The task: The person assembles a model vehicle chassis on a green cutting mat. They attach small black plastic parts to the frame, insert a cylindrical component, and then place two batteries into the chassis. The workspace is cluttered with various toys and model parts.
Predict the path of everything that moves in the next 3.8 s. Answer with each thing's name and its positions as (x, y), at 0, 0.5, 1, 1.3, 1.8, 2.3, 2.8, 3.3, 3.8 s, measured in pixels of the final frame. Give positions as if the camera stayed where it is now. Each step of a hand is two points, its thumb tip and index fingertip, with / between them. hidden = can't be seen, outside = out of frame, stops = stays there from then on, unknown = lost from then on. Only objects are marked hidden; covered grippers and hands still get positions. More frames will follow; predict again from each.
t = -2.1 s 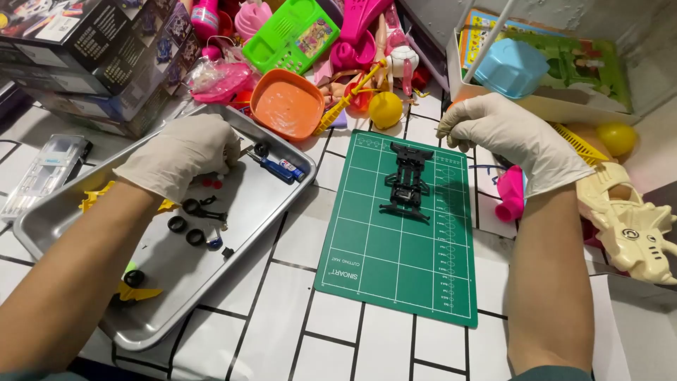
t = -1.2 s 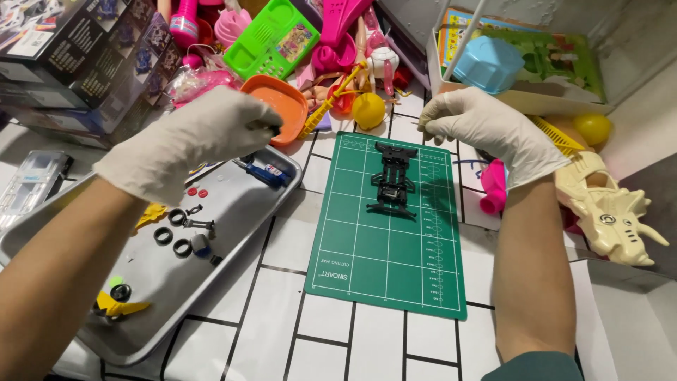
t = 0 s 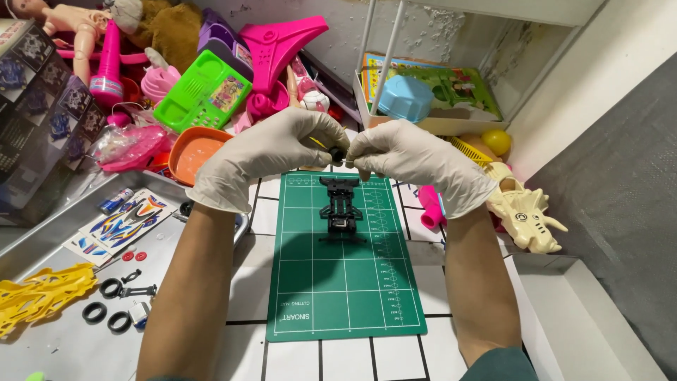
small black wheel hub: (336, 155) (327, 153) (334, 155) (335, 155) (333, 148) (329, 146) (337, 183) (334, 182) (333, 180)
left hand: (337, 165)/(352, 144) (336, 173)/(339, 149) (339, 172)/(344, 148) (339, 173)/(344, 150) (332, 165)/(337, 147) (333, 166)/(332, 147) (334, 182)/(337, 170) stops
right hand: (355, 163)/(344, 167) (352, 160)/(344, 160) (350, 163)/(340, 162) (352, 164)/(341, 166) (348, 153)/(336, 153) (337, 151)/(329, 148) (343, 188)/(338, 181) (338, 181)/(334, 177) (339, 181)/(332, 178)

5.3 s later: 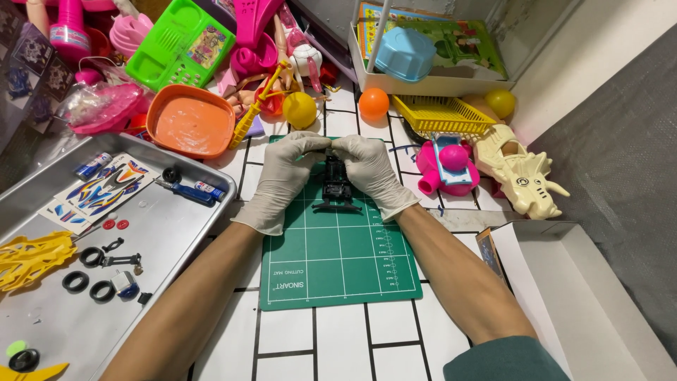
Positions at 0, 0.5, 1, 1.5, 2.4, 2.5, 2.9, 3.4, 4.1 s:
left hand: (330, 154)/(334, 143) (327, 148)/(328, 144) (332, 152)/(326, 138) (325, 143)/(326, 139) (328, 144)/(326, 138) (327, 145)/(326, 137) (321, 138)/(320, 132) (324, 139)/(323, 136) (327, 148)/(327, 137)

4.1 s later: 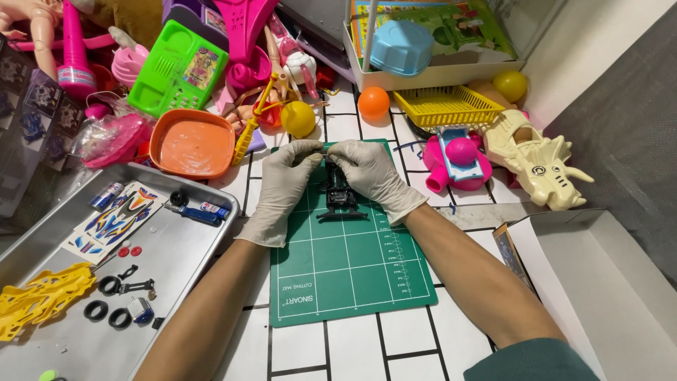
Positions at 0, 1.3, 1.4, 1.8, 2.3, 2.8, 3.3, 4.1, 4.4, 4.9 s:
small black wheel hub: hidden (319, 148) (320, 146) (325, 144) (330, 145) (334, 135) (330, 141) (323, 151) hidden hidden
left hand: (325, 155)/(323, 143) (439, 257)/(443, 226) (489, 283)/(493, 259) (552, 303)/(557, 293) (380, 313)/(385, 314) (493, 311)/(497, 316) (469, 176)/(475, 151) (322, 146)/(325, 143) (324, 153)/(329, 144) (324, 154)/(330, 148)
right hand: (331, 152)/(324, 152) (337, 153)/(336, 149) (331, 152)/(328, 148) (338, 145)/(333, 146) (344, 142)/(339, 141) (347, 139)/(343, 136) (352, 161)/(345, 148) (328, 148)/(321, 147) stops

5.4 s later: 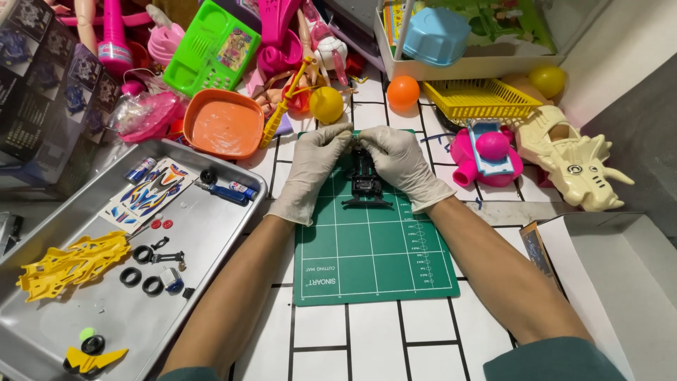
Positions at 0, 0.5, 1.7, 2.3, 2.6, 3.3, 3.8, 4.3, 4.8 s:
left hand: (353, 133)/(356, 127) (349, 128)/(347, 125) (358, 146)/(357, 136) (362, 150)/(358, 135) (358, 146)/(358, 138) (357, 143)/(358, 132) (358, 147)/(357, 137) (360, 147)/(357, 136) (360, 136)/(360, 118)

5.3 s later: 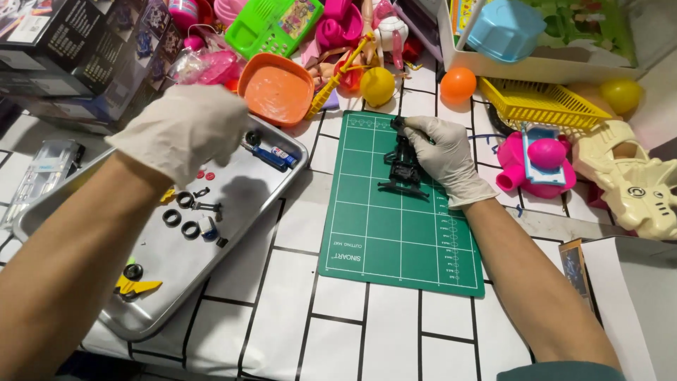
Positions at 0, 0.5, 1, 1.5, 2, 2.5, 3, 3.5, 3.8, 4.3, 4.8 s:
black rubber tire: (185, 199) (260, 167) (328, 138) (390, 112) (395, 121) (399, 126) (400, 128) (402, 127) stops
left hand: (227, 165)/(214, 141) (171, 200)/(180, 190) (392, 101)/(398, 115) (387, 111)/(401, 99) (398, 123)/(403, 107) (403, 129)/(405, 111) (403, 134)/(404, 116) (405, 134)/(404, 114) (402, 136)/(400, 124) (399, 133)/(397, 125) (404, 124)/(399, 109)

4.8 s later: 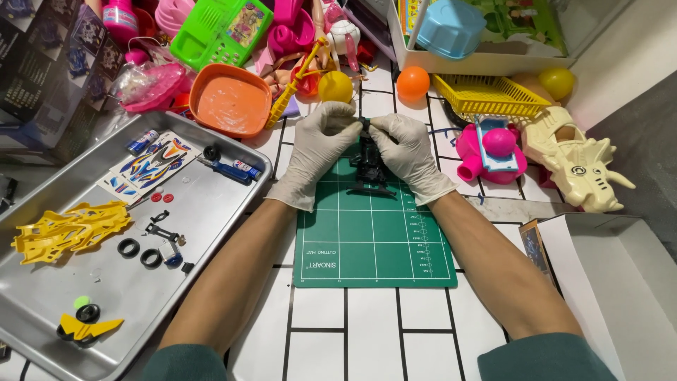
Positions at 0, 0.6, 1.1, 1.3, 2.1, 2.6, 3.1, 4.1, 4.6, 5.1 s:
left hand: (364, 123)/(357, 108) (362, 128)/(365, 113) (365, 130)/(366, 113) (367, 131)/(365, 113) (366, 136)/(366, 118) (360, 121)/(358, 106) (362, 125)/(364, 114) (361, 120)/(360, 114) (369, 127)/(370, 113) (355, 112)/(353, 108)
right hand: (367, 126)/(365, 125) (363, 130)/(364, 128) (363, 131)/(364, 127) (364, 128)/(363, 125) (365, 131)/(364, 129) (365, 127)/(362, 123) (368, 125)/(363, 126) (365, 121)/(364, 122) (366, 129)/(362, 128) (354, 138)/(359, 111)

